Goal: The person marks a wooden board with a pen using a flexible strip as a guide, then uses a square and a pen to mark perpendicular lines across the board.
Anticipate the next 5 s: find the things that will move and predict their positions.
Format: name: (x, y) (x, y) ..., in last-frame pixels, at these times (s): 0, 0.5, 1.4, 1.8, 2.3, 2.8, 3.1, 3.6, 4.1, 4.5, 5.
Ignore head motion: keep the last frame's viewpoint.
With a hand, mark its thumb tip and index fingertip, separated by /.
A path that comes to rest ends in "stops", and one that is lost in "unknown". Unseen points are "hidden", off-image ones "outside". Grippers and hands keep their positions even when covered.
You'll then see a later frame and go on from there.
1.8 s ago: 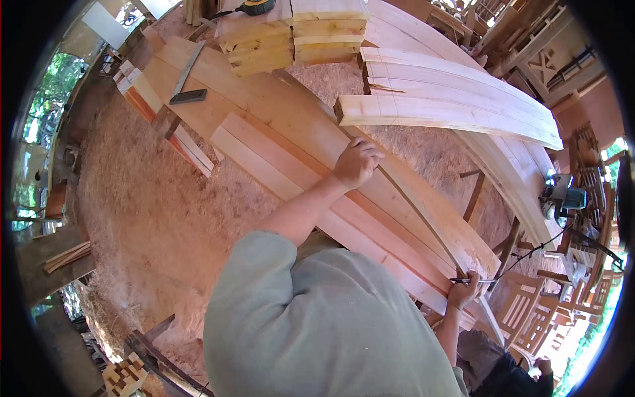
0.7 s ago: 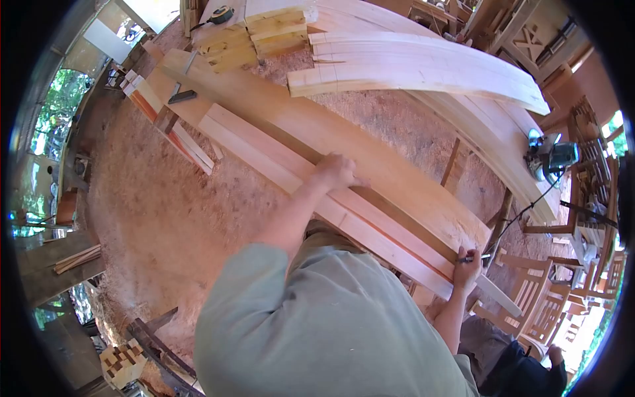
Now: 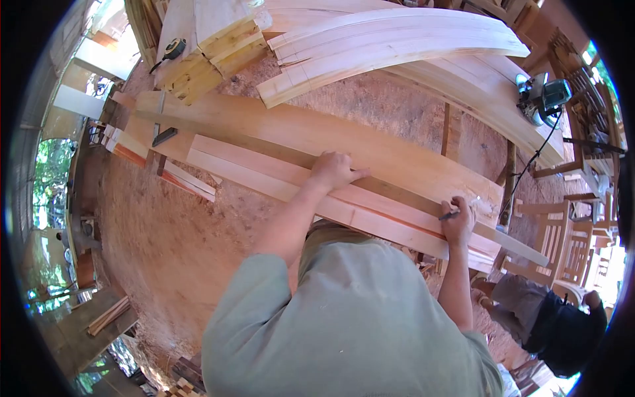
long thin wooden strip: (363, 183) (370, 185) (374, 186) (365, 184) (357, 180) (352, 180) (354, 180) (353, 193) (377, 185) stops
ballpoint pen with black cap: (455, 212) (435, 200) (429, 200) (427, 199) (437, 205) (428, 206) (420, 203) (414, 211) (412, 201) stops
left hand: (368, 176)/(344, 167) (366, 180)/(347, 171) (378, 180)/(354, 170) (365, 180)/(339, 170) (350, 178)/(327, 168) (352, 182)/(328, 172) (351, 183)/(329, 171) (337, 164)/(324, 173) (355, 176)/(328, 171) (361, 189)/(338, 177) (361, 188)/(338, 176)
right hand: (447, 203)/(456, 200) (420, 194)/(430, 194) (412, 196)/(422, 191) (410, 195)/(423, 199) (419, 195)/(432, 203) (409, 204)/(422, 198) (400, 203)/(418, 207) (398, 205)/(413, 207) stops

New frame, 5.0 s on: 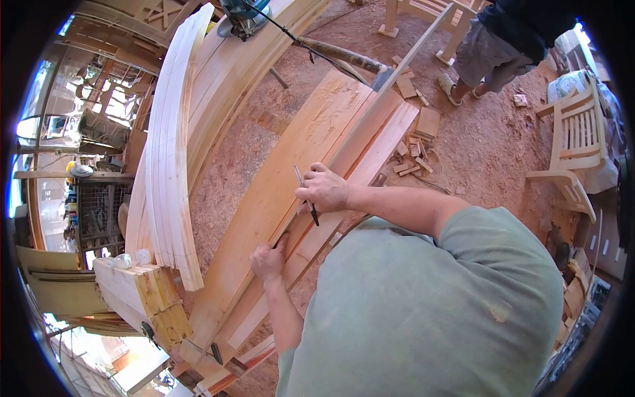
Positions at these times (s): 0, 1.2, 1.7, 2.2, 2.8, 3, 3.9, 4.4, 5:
long thin wooden strip: (285, 221) (283, 233) (289, 220) (286, 222) (286, 224) (286, 226) (287, 227) (289, 215) (295, 213)
ballpoint pen with black cap: (307, 197) (315, 198) (319, 177) (318, 184) (318, 183) (320, 187) (315, 190) (432, 94) (440, 86)
left hand: (287, 235)/(272, 250) (293, 233)/(277, 245) (295, 229)/(279, 236) (296, 228)/(280, 234) (295, 230)/(279, 238) (295, 231)/(280, 239) (291, 233)/(275, 251) (260, 239)/(267, 250) (258, 246)/(262, 254)
right hand: (302, 213)/(311, 198) (310, 203)/(307, 193) (315, 192)/(314, 181) (310, 197)/(313, 185) (310, 197)/(312, 187) (312, 197)/(313, 188) (310, 203)/(307, 193) (421, 77)/(415, 79) (427, 77)/(416, 79)

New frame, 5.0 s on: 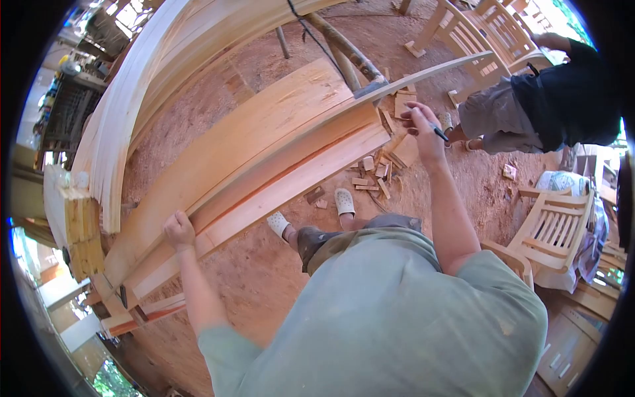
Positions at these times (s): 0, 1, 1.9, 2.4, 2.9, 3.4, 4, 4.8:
long thin wooden strip: (226, 189) (212, 197) (211, 201) (224, 188) (220, 191) (215, 188) (214, 189) (222, 184)
ballpoint pen with black cap: (429, 123) (414, 123) (390, 126) (416, 126) (395, 108) (407, 91) (402, 93) (398, 100)
left hand: (178, 210)/(181, 218) (183, 209)/(188, 217) (188, 205)/(193, 213) (179, 209)/(183, 217) (185, 210)/(185, 219) (182, 206)/(190, 214) (183, 205)/(190, 212) (179, 210)/(184, 220)
right hand: (419, 107)/(406, 105) (394, 111)/(386, 106) (361, 116)/(349, 120) (403, 104)/(388, 102) (381, 90)/(374, 94) (388, 79)/(380, 85) (387, 83)/(376, 86) (377, 91)/(376, 91)

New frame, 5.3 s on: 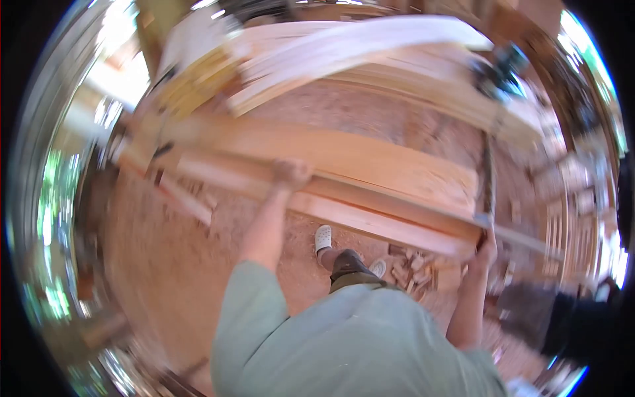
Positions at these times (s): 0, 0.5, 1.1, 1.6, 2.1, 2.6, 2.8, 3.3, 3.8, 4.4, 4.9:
long thin wooden strip: (335, 180) (342, 173) (343, 171) (344, 169) (342, 177) (343, 182) (334, 182) (330, 185) stops
ballpoint pen with black cap: (486, 241) (502, 238) (503, 239) (504, 237) (498, 255) (492, 271) (503, 279) (491, 253) stops
left hand: (310, 163)/(303, 171) (312, 161)/(307, 171) (313, 160)/(307, 172) (314, 161)/(308, 172) (314, 163)/(310, 169) (298, 158)/(290, 166) (292, 158)/(286, 167) (288, 159)/(286, 167) (284, 157)/(283, 162) stops
right hand: (489, 224)/(482, 219) (499, 222)/(487, 218) (499, 222)/(487, 218) (499, 220)/(489, 216) (493, 224)/(483, 218) (502, 262)/(494, 252) (507, 264)/(502, 255) (480, 237)/(478, 234) stops

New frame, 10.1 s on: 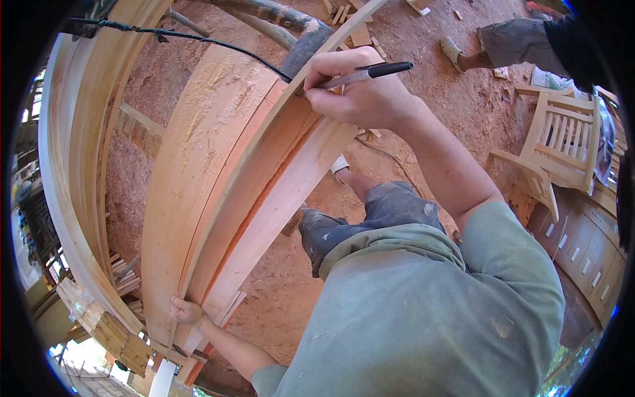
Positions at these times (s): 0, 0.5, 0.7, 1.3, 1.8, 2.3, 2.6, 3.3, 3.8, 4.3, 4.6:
long thin wooden strip: (200, 236) (203, 239) (203, 244) (200, 245) (200, 245) (200, 244) (200, 243) (201, 241) (196, 256) (192, 270) (192, 273)
ballpoint pen with black cap: (356, 75) (360, 92) (343, 106) (342, 106) (339, 104) (337, 104) (337, 103) (335, 103) (328, 181) (250, 254) (236, 257)
right hand: (316, 91)/(317, 88) (310, 108)/(307, 101) (296, 122)/(294, 115) (296, 118)/(300, 114) (296, 120)/(297, 116) (295, 119)/(297, 115) (296, 121)/(297, 115) (296, 119)/(297, 113) (288, 178)/(276, 171) (230, 260)/(228, 251) (218, 262)/(218, 254)

